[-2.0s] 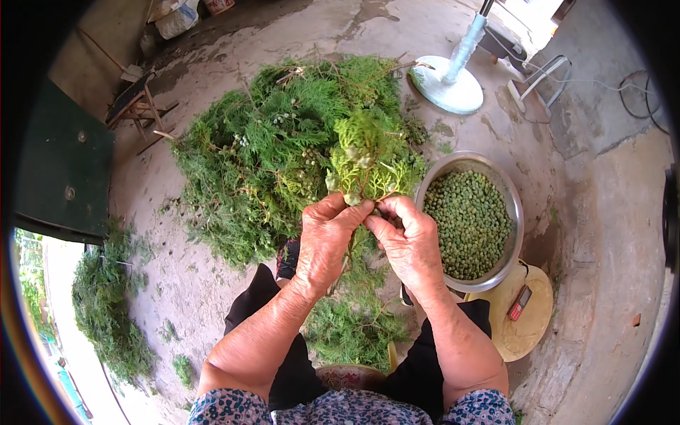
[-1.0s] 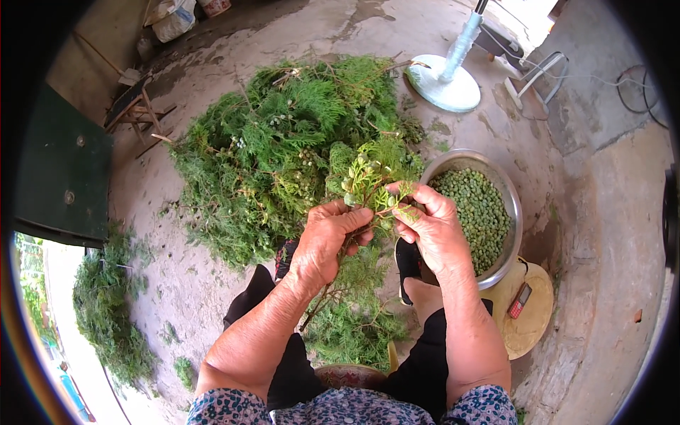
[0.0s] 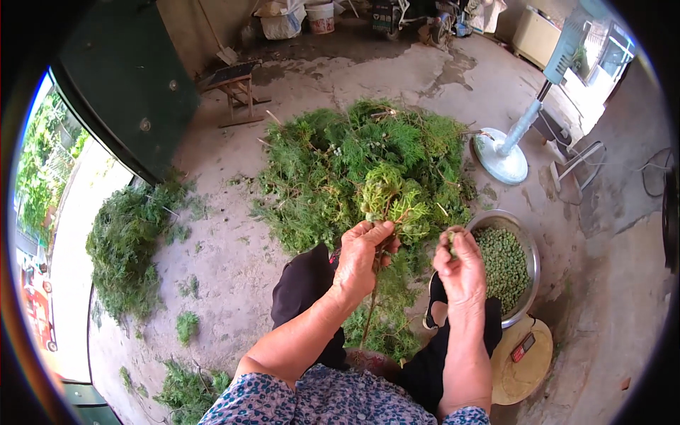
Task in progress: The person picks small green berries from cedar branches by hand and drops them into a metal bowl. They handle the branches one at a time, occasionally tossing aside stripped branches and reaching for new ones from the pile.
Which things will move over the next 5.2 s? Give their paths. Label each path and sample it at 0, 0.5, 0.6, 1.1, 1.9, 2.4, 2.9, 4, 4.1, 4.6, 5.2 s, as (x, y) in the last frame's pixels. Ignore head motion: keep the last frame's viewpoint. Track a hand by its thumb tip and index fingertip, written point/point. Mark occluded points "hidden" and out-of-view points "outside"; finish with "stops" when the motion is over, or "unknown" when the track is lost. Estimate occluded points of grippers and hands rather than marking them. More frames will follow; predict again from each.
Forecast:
yellow-green cedar sprig: (390, 212) (366, 259) (359, 276) (316, 285) (380, 266) (380, 263) (361, 273) (378, 300) (376, 299) (370, 303) (374, 308)
handful of green cedar berries: (453, 243) (430, 263) (422, 269) (385, 297) hidden hidden hidden hidden hidden hidden hidden
left hand: (388, 223)/(388, 230) (364, 292)/(364, 294) (349, 309)/(349, 312) (307, 307)/(306, 311) (362, 304)/(356, 309) (356, 298)/(349, 302) (343, 299)/(345, 295) (361, 314)/(355, 316) (359, 313)/(352, 315) (358, 319)/(354, 319) (358, 311)/(355, 323)
right hand: (455, 238)/(452, 230) (382, 303)/(387, 296) (403, 314)/(402, 310) (383, 301)/(374, 281) (404, 282)/(405, 275) (494, 258)/(491, 254) (535, 257)/(534, 252) (413, 296)/(405, 294) (417, 294)/(410, 287) (377, 313)/(375, 311) (523, 276)/(529, 262)

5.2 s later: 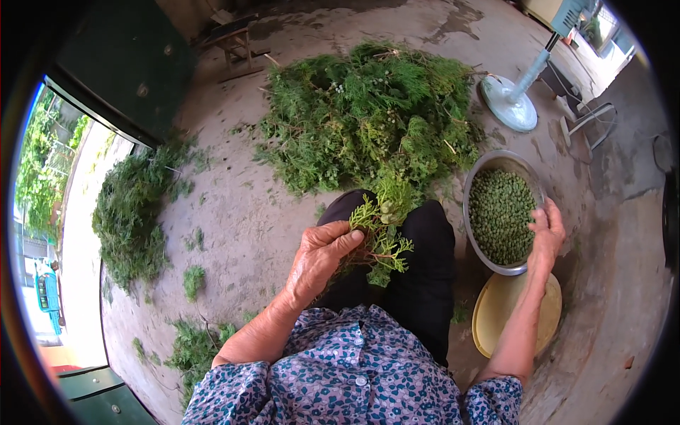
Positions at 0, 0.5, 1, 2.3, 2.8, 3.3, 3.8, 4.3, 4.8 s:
yellow-green cedar sprig: (379, 228) (372, 233) (378, 231) (369, 223) (363, 211) (353, 203) (342, 198) (330, 195) (346, 207)
handful of green cedar berries: hidden (389, 215) (394, 215) (431, 222) (402, 232) (384, 224) (377, 229) (383, 225) (374, 233)
left hand: (361, 230)/(359, 246) (355, 232)/(361, 237) (375, 238)/(378, 245) (356, 236)/(357, 235) (346, 219)/(346, 207) (363, 230)/(358, 204) (351, 220)/(342, 194) (335, 215)/(335, 197) (357, 229)/(358, 225)
right hand: (537, 211)/(543, 197) (387, 224)/(393, 204) (391, 222)/(397, 208) (443, 207)/(432, 207) (412, 217)/(397, 200) (378, 224)/(373, 198) (365, 231)/(367, 205) (369, 233)/(371, 202) (363, 240)/(364, 211)

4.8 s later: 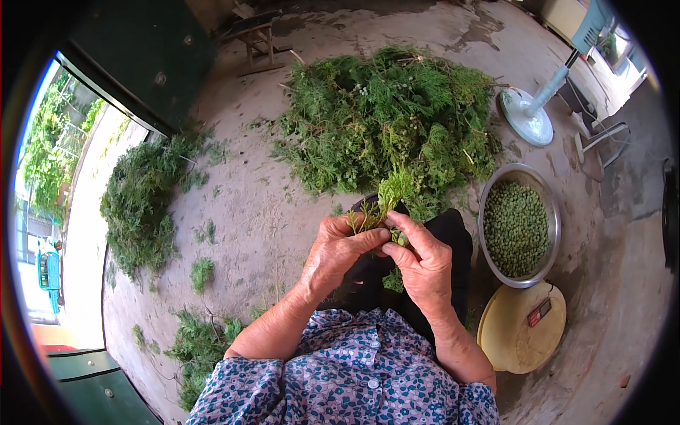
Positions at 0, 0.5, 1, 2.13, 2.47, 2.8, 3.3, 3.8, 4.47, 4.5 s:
yellow-green cedar sprig: (374, 210) (362, 206) (359, 227) (337, 218) (320, 214) (285, 208) (268, 200) (282, 230) hidden hidden
handful of green cedar berries: (399, 238) (402, 242) hidden (491, 219) (520, 232) hidden hidden hidden hidden hidden
left hand: (384, 234)/(385, 230) (369, 222)/(374, 221) (343, 225)/(349, 230) (339, 217)/(340, 225) (320, 224)/(320, 218) (288, 230)/(290, 213) (265, 204)/(264, 190) (289, 245)/(291, 233) (132, 218)/(122, 213) (148, 211)/(141, 204)
right hand: (388, 244)/(392, 216) (387, 239)/(394, 220) (395, 219)/(388, 216) (502, 213)/(497, 206) (541, 230)/(527, 220) (566, 242)/(557, 237) (540, 214)/(536, 208) (438, 195)/(432, 191) (459, 196)/(453, 192) (461, 197)/(455, 195)

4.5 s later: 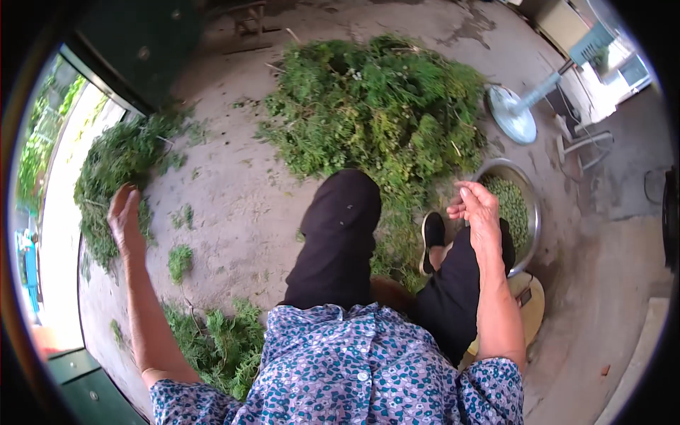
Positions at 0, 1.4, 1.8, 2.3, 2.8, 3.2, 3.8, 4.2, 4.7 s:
bushy green cedar branch: hidden (428, 148) (432, 147) (446, 123) (439, 91) (421, 83) (413, 81) (411, 73) (417, 77)
left hand: (130, 191)/(122, 184) (386, 86)/(388, 86) (392, 90)/(395, 91) (394, 92)/(396, 92) (404, 93)/(406, 100) (410, 100)/(408, 100) (383, 71)/(384, 80) (384, 70)/(388, 76) (412, 81)/(413, 91)
right hand: (465, 191)/(457, 189) (412, 170)/(414, 168) (410, 156)/(411, 162) (442, 142)/(432, 142) (426, 126)/(421, 126) (411, 133)/(407, 131) (461, 111)/(457, 109) (447, 96)/(431, 104) (466, 92)/(464, 88)

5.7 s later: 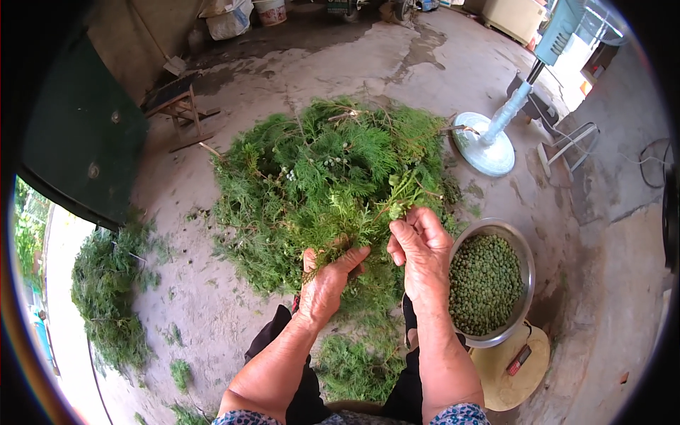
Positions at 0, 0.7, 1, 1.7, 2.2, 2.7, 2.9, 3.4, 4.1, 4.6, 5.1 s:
bushy green cedar branch: (353, 221) (354, 226) (352, 230) (346, 223) (347, 229) (350, 221) (348, 219) (347, 222) (352, 224) (358, 233) (364, 236)
left hand: (369, 252)/(363, 248) (366, 243)/(359, 235) (364, 240)/(354, 226) (365, 250)/(353, 238) (365, 248)/(362, 238) (356, 237)/(353, 223) (355, 236)/(348, 222) (358, 240)/(353, 226) (364, 243)/(358, 228) (364, 251)/(365, 241) (366, 253)/(360, 237)
right hand: (403, 220)/(402, 218) (390, 229)/(388, 234) (404, 222)/(402, 221) (365, 255)/(367, 251) (371, 241)/(377, 216) (372, 246)/(379, 240) (375, 245)/(380, 236) (369, 246)/(376, 235) (411, 232)/(408, 230) (432, 222)/(424, 224) (421, 226)/(410, 226)

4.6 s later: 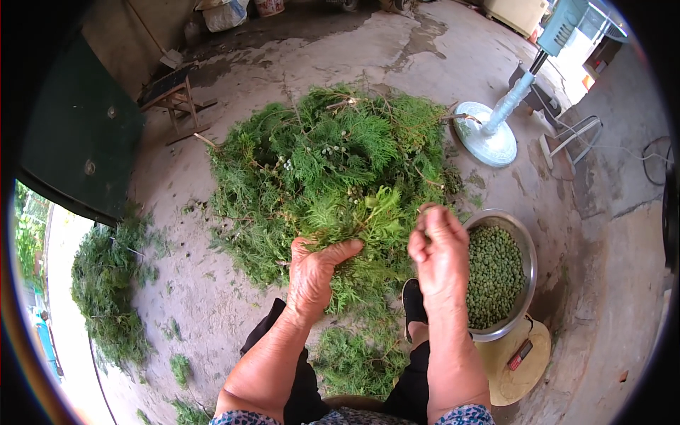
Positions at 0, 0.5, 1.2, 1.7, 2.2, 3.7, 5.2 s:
bushy green cedar branch: (353, 223) (358, 227) (367, 229) (363, 229) (359, 227) (363, 251) (363, 259)
handful of green cedar berries: hidden (411, 240) (440, 255) (455, 231) hidden (447, 231) (393, 265)
left hand: (358, 242)/(360, 232) (361, 245)/(355, 228) (374, 255)/(372, 242) (373, 251)/(373, 241) (373, 250)/(372, 240) (366, 266)/(367, 254) (365, 268)/(364, 259)
right hand: (431, 212)/(422, 214) (418, 215)/(407, 216) (436, 218)/(432, 205) (459, 206)/(449, 208) (379, 244)/(380, 233) (448, 211)/(439, 214) (369, 269)/(377, 248)

